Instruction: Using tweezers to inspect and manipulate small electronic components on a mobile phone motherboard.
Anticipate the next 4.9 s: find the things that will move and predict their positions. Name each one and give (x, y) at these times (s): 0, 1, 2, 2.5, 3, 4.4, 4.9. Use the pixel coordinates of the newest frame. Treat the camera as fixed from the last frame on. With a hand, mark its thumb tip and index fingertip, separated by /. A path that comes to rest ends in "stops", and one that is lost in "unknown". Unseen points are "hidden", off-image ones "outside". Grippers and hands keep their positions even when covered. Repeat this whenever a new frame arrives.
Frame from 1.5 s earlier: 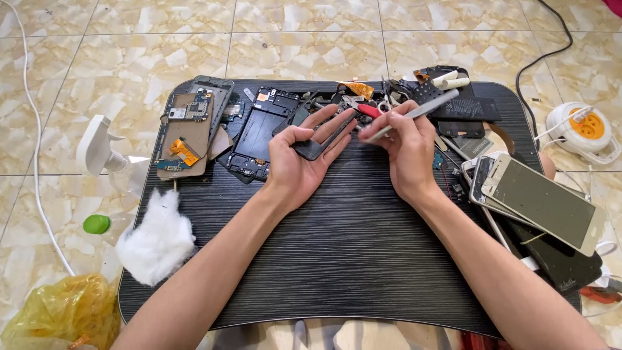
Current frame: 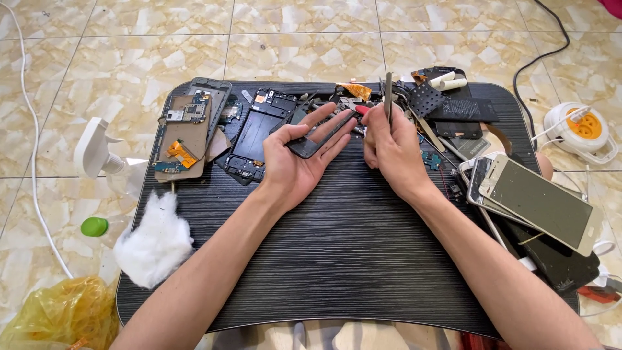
metal tweezers: (389, 99) (400, 116) (396, 125) stops
right hand: (379, 108)/(362, 122) (427, 89)/(382, 112) (369, 115)/(372, 114) stops

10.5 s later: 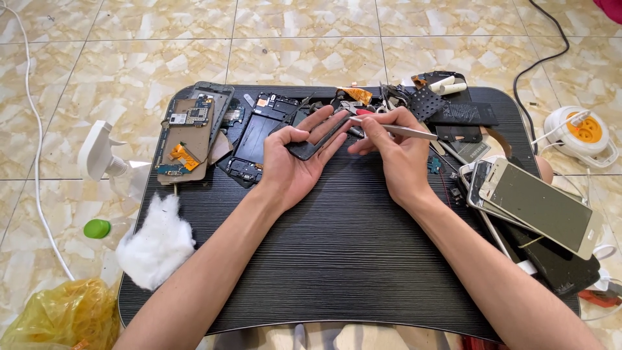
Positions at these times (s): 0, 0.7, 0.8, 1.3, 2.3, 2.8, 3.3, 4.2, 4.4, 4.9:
metal tweezers: (395, 128) (396, 129) (404, 126) (401, 130) (405, 130) (404, 129) (395, 135) (392, 140) stops
black plastic phone frame: (318, 136) (318, 137) (322, 140) (329, 147) (335, 146) stops
left hand: (301, 138)/(328, 105) (303, 139)/(328, 106) (308, 142)/(335, 109) (331, 144)/(326, 124) (348, 145)/(347, 146) (343, 142)/(338, 141) (342, 152)/(341, 148) (343, 151)/(335, 153) stops
right hand: (365, 121)/(370, 124) (370, 118)/(372, 120) (382, 110)/(379, 112) (359, 130)/(366, 118) (367, 119)/(368, 113) (366, 121)/(373, 114) (356, 136)/(364, 125) (356, 137)/(364, 137) (356, 141)/(365, 139) (356, 142)/(363, 142)

